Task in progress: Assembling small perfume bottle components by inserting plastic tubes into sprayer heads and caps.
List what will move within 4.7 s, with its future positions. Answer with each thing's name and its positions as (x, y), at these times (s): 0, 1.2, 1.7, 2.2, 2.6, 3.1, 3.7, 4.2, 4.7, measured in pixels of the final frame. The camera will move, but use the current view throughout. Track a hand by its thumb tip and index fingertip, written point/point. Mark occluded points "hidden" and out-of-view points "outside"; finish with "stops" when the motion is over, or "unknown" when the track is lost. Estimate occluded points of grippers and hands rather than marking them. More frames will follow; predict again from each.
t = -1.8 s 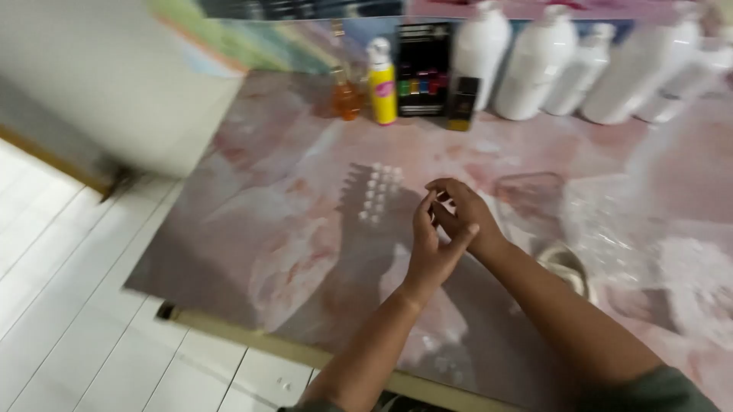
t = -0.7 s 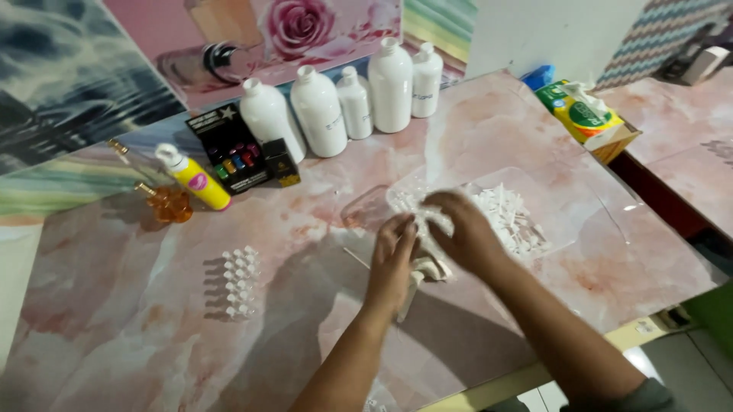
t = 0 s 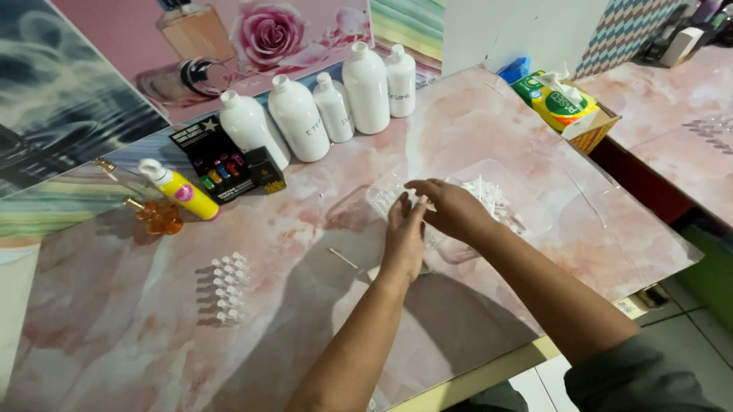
white cotton swab: (344, 259) (344, 259) (345, 256) (363, 237) (361, 251) (360, 247) (353, 254) (353, 256) (343, 266)
small clear perfume vial: hidden (322, 251) (322, 259) (335, 258) (338, 262) (346, 264) (346, 264) (350, 267) (344, 269)
left hand: (425, 193)/(402, 194) (318, 256)/(318, 245) (320, 258)/(316, 249) (337, 262)/(333, 249) (343, 266)/(338, 253) (349, 272)/(348, 257) (351, 275)/(348, 252) (341, 268)/(349, 255) (328, 264)/(348, 262)
right hand: (423, 214)/(409, 183) (355, 269)/(353, 255) (361, 259)/(358, 248) (367, 251)/(362, 215) (362, 245)/(364, 230) (367, 242)/(370, 232) (360, 249)/(363, 243) (358, 246)/(357, 252) (358, 264)/(348, 264)

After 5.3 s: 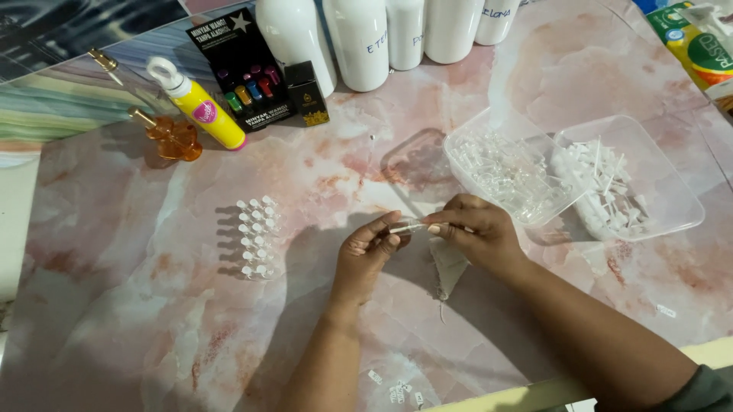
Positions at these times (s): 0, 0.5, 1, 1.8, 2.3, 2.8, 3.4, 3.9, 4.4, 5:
white cotton swab: (415, 227) (418, 229) (418, 225) (421, 222) (425, 227) (426, 228) (427, 219) (424, 226) (440, 228) (431, 236)
small clear perfume vial: (402, 228) (407, 228) (405, 225) (406, 227) (412, 231) (411, 233) (403, 230) (405, 235) (414, 240) (414, 241)
left hand: (396, 237)/(395, 212) (404, 237)/(401, 217) (404, 235)/(396, 209) (409, 237)/(401, 211) (410, 244)/(409, 221) (409, 239)/(406, 219) (410, 242)/(400, 223) (416, 243)/(404, 223) (414, 247)/(409, 231) (417, 256)/(412, 234)
right hand: (430, 227)/(427, 217) (430, 226)/(432, 222) (433, 222)/(430, 217) (431, 215)/(427, 215) (437, 222)/(436, 209) (435, 221)/(434, 218) (443, 201)/(448, 219) (438, 208)/(443, 227) (455, 203)/(442, 219) (440, 230)/(437, 228)

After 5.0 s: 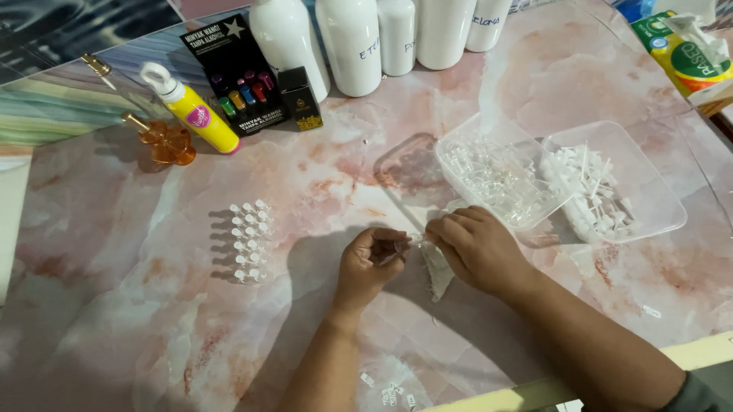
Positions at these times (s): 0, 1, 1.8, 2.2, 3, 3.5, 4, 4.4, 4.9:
white cotton swab: (421, 239) (416, 228) (404, 237) (409, 224) (410, 222) (414, 231) (413, 235) (417, 221) (403, 209)
small clear perfume vial: (405, 244) (396, 236) (399, 241) (385, 233) (389, 226) (394, 241) (393, 248) (368, 229) (364, 220)
left hand: (409, 259)/(404, 237) (404, 247)/(389, 234) (411, 254)/(400, 241) (394, 244)/(381, 232) (393, 242)/(381, 230) (408, 247)/(396, 233) (405, 252)/(397, 230) (377, 234)/(369, 214) (369, 231)/(361, 209)
right hand: (430, 233)/(428, 232) (431, 217)/(423, 228) (423, 239)/(411, 227) (434, 214)/(421, 211) (427, 217)/(417, 210) (419, 220)/(423, 222) (418, 222)/(417, 229) (425, 212)/(423, 208) (409, 231)/(397, 222)

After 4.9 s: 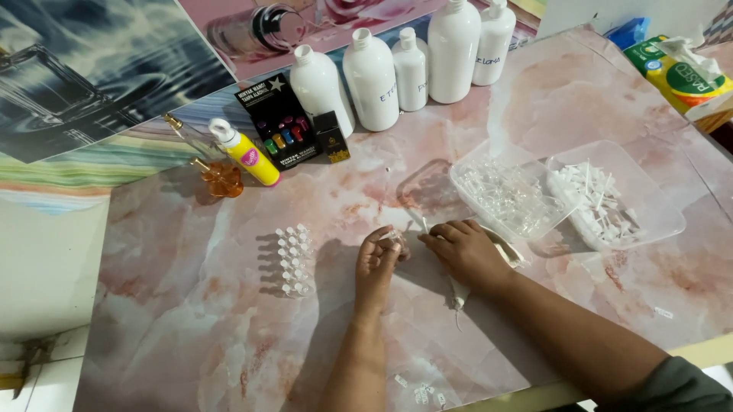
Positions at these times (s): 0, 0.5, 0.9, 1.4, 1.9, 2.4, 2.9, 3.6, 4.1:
white cotton swab: (425, 225) (410, 232) stops
cream wiping cloth: (462, 288) (462, 288) (461, 278) (473, 266) (447, 267) (443, 278) (435, 263) (426, 270) (427, 268)
small clear perfume vial: (392, 237) (392, 240) (402, 242) (415, 251) (417, 250) hidden hidden hidden hidden
left hand: (397, 246)/(389, 227) (402, 248)/(394, 233) (409, 251)/(398, 231) (418, 257)/(411, 242) (431, 268)/(421, 251) (428, 258)/(430, 266) (443, 266)/(411, 236) (427, 256)/(430, 243) (407, 253)/(424, 258)
right hand: (432, 245)/(421, 237) (437, 255)/(431, 246) (459, 271)/(460, 261) (469, 236)/(483, 236) (438, 257)/(433, 238) (439, 266)/(432, 253) (433, 255)/(435, 230) (433, 259)/(425, 242) (429, 258)/(432, 250)

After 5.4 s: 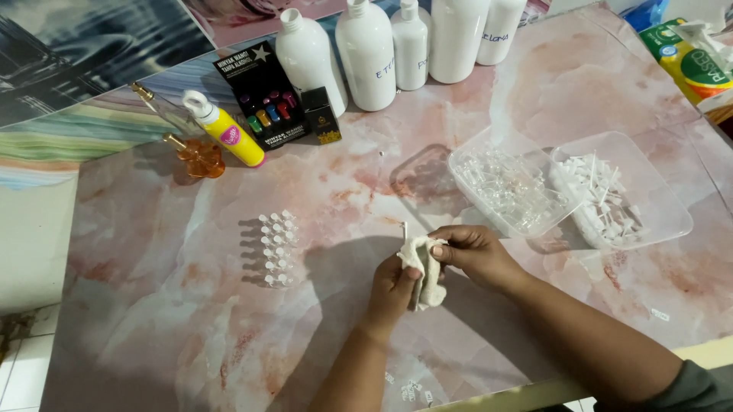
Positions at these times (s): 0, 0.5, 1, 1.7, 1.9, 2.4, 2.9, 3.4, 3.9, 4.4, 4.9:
cream wiping cloth: (424, 271) (431, 261) (428, 259) (439, 278) (437, 268) (449, 247) (449, 222) (437, 216) stops
small clear perfume vial: hidden hidden hidden hidden hidden (397, 233) (395, 233) (419, 250) hidden hidden hidden
left hand: (423, 258)/(428, 267) (420, 256)/(416, 247) (416, 254)/(413, 241) (430, 273)/(429, 251) (423, 267)/(421, 250) (397, 242)/(396, 230) (402, 245)/(392, 227) (422, 261)/(416, 241) (413, 258)/(404, 227) (408, 257)/(403, 222) (486, 230)/(481, 199)
right hand: (428, 251)/(422, 244) (432, 241)/(433, 242) (429, 242)/(430, 231) (440, 242)/(427, 237) (440, 236)/(431, 229) (466, 232)/(468, 218) (442, 260)/(437, 253) (434, 255)/(434, 247) (431, 252)/(430, 241) (430, 252)/(434, 246) (483, 233)/(488, 217)

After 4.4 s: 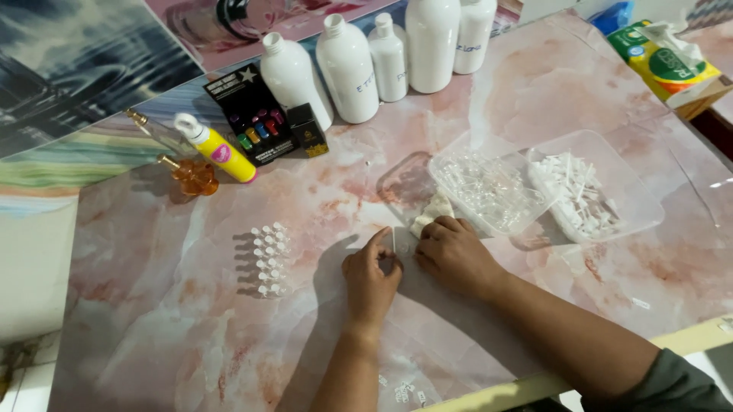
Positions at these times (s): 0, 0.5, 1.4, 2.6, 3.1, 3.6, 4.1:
small clear perfume vial: hidden hidden (404, 251) (391, 266) (395, 265) (391, 268) (394, 262)
white vial cap with stem: hidden hidden hidden (411, 254) (411, 262) (410, 270) (404, 256)
left hand: (396, 263)/(388, 230) (464, 232)/(457, 203) (630, 181)/(595, 171) (414, 268)/(387, 241) (420, 270)/(400, 259) (418, 269)/(399, 258) (412, 267)/(401, 251)
right hand: (417, 257)/(421, 252) (462, 236)/(464, 220) (615, 197)/(607, 199) (418, 244)/(415, 230) (411, 252)/(408, 235) (412, 256)/(411, 243) (407, 252)/(403, 243)

